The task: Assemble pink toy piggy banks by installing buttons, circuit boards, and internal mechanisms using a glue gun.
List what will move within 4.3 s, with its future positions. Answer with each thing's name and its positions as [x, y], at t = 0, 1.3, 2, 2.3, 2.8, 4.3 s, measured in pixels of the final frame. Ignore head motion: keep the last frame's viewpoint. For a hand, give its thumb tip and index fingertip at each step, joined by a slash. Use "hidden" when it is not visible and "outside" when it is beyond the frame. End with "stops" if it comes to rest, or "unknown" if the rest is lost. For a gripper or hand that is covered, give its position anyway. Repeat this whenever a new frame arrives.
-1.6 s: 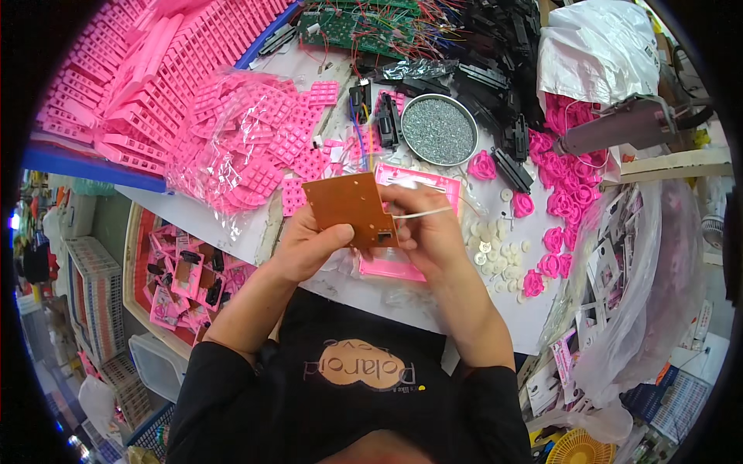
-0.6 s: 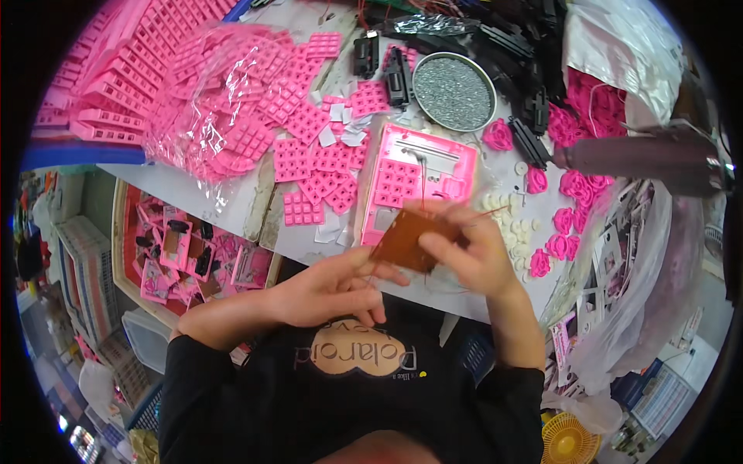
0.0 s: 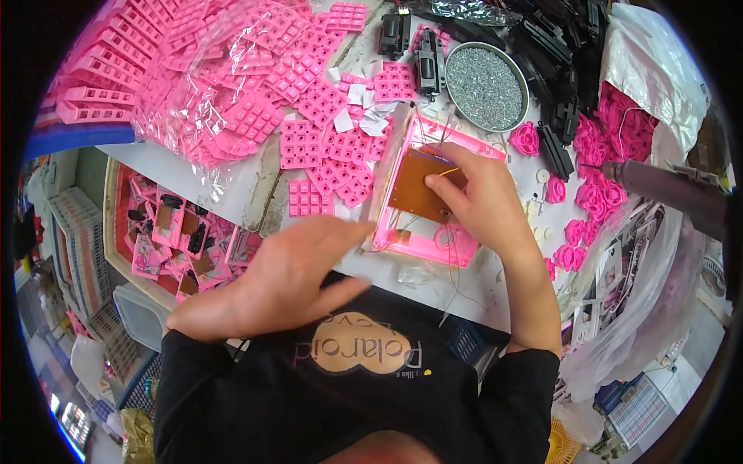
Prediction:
gray electric screwdriver: [679, 194] [669, 179] [637, 270] [620, 249] [571, 220] [549, 251]
left hand: [360, 284]/[378, 225] [501, 80]/[493, 71] [444, 214]/[443, 207] [422, 199]/[422, 192] [415, 211]/[413, 203] [443, 143]/[443, 134]
right hand: [430, 183]/[435, 146] [626, 148]/[638, 97] [574, 278]/[598, 170] [545, 231]/[566, 152] [461, 183]/[484, 151] [442, 241]/[466, 196]

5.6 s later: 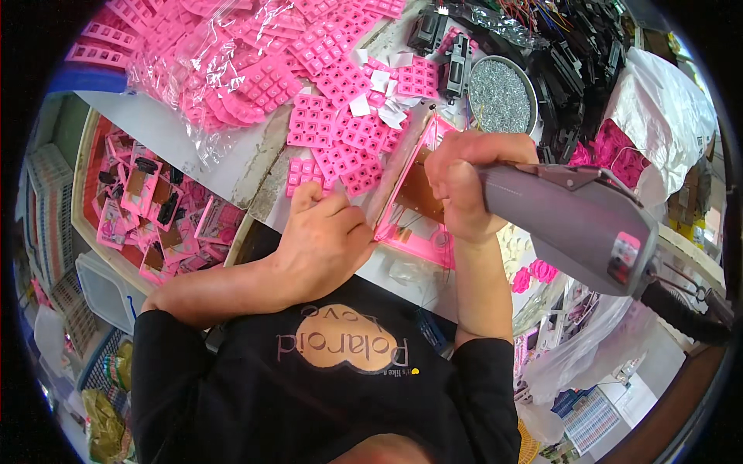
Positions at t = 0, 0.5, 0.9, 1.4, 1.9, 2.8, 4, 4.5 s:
gray electric screwdriver: [557, 218] [637, 200] [625, 192] stops
left hand: [367, 250]/[361, 241] [391, 234]/[389, 225] [394, 216]/[394, 211] [400, 228]/[398, 228] [385, 219]/[387, 214] [385, 223]/[389, 216] [404, 210]/[402, 209] [402, 216]/[395, 212]
right hand: [440, 163]/[469, 145] [534, 182]/[602, 150] [420, 215]/[419, 206] [417, 217]/[418, 208] [417, 217]/[420, 208] [415, 217]/[419, 208] [408, 238]/[417, 231] [408, 236]/[418, 228]

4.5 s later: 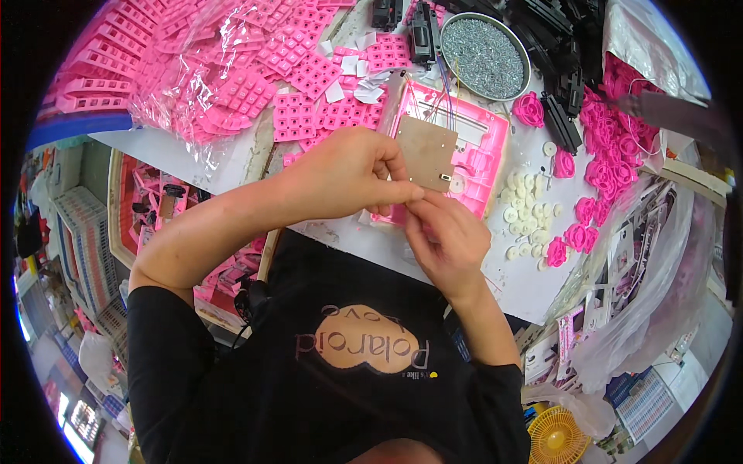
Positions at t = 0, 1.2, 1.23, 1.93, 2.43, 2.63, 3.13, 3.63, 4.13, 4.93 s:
left hand: [401, 192]/[394, 190] [381, 191]/[404, 175] [379, 186]/[403, 171] [357, 153]/[347, 156] [398, 158]/[401, 159] [395, 179]/[401, 164] [412, 212]/[428, 208] [421, 244]/[440, 235] [412, 239]/[437, 232] [410, 238]/[440, 231]
right hand: [411, 212]/[417, 201] [421, 221]/[411, 199] [423, 222]/[412, 200] [426, 220]/[405, 182] [432, 227]/[404, 193] [430, 225]/[405, 189] [450, 194]/[445, 178] [458, 237]/[468, 230] [452, 239]/[461, 233] [462, 240]/[467, 229]

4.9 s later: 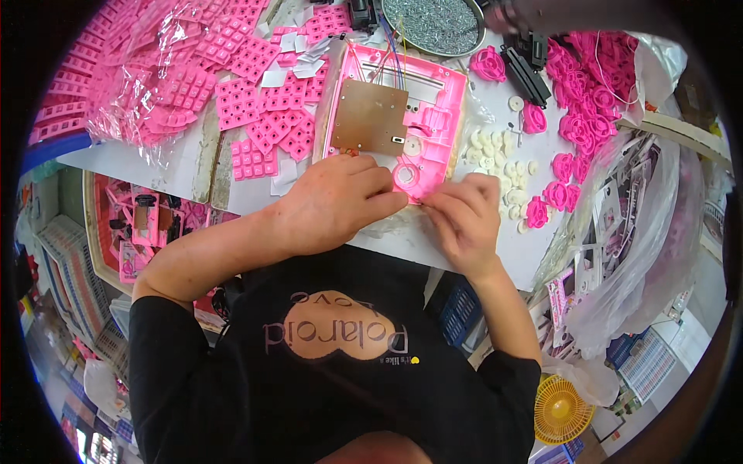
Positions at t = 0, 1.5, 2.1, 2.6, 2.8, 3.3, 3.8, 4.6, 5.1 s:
left hand: [371, 210]/[402, 199] [392, 77]/[400, 68] [385, 77]/[391, 62] [391, 85]/[402, 74] [397, 88]/[400, 82] [404, 107]/[408, 102] [404, 91]/[397, 82] [403, 92]/[404, 86] [351, 68]/[339, 63]
right hand: [428, 207]/[430, 193] [433, 86]/[442, 57] [436, 73]/[442, 71] [413, 145]/[414, 137] [410, 145]/[411, 133] [412, 144]/[411, 130] [436, 115]/[435, 108] [421, 138]/[415, 117] [418, 135]/[413, 101]

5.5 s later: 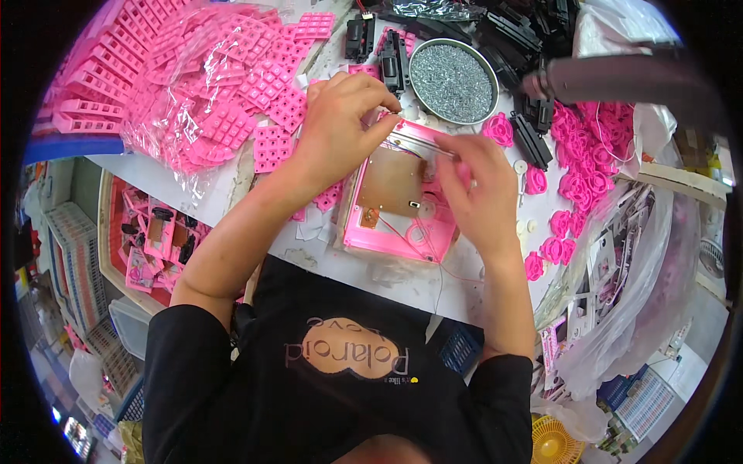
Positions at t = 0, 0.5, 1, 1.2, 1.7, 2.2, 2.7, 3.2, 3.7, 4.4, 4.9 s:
gray electric screwdriver: [621, 81] [621, 81] [621, 81] [621, 81] [621, 81] [621, 81] [621, 81] [621, 81] [621, 81] [621, 81] [639, 168]
black plastic roller mechanism: [531, 142] [531, 142] [531, 142] [531, 142] [531, 142] [543, 147] [416, 176] [410, 188] [402, 184] [413, 185] [432, 186]
left hand: [396, 120]/[389, 109] [399, 147]/[398, 137] [401, 164]/[399, 155] [402, 169]/[400, 159] [397, 171]/[399, 161] [396, 158]/[397, 153] [396, 156]/[396, 148] [393, 179]/[396, 168] [407, 167]/[401, 159] [417, 145]/[408, 140] [468, 94]/[461, 85]
right hand: [440, 164]/[440, 145] [422, 153]/[423, 143] [436, 191]/[437, 159] [427, 192]/[426, 155] [429, 195]/[425, 154] [536, 168]/[555, 149] [434, 200]/[438, 160] [432, 211]/[422, 174] [434, 213]/[425, 178] [671, 180]/[695, 179] [618, 137]/[624, 108]

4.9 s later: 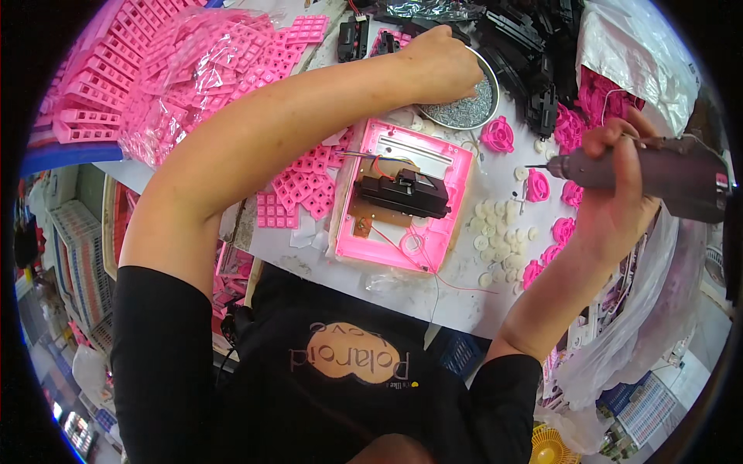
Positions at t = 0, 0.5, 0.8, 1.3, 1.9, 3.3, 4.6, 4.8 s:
gray electric screwdriver: [644, 174] [616, 280] [587, 311] [580, 263] [553, 290] [698, 164] [626, 219] [621, 218]
black plastic roller mechanism: [403, 194] [403, 194] [403, 194] [411, 196] [414, 199] [419, 150] [440, 152] [440, 152]
left hand: [466, 94]/[458, 85] [414, 204]/[414, 195] [397, 219]/[397, 214] [381, 212]/[395, 172] [387, 218]/[391, 181] [389, 204]/[396, 146] [431, 180]/[432, 174] [432, 185]/[432, 171]
right hand: [623, 141]/[629, 109] [579, 272]/[596, 203] [510, 333]/[549, 270] [495, 250]/[514, 195] [413, 240]/[442, 204] [440, 177]/[442, 143] [585, 189]/[608, 139] [574, 192]/[591, 139]

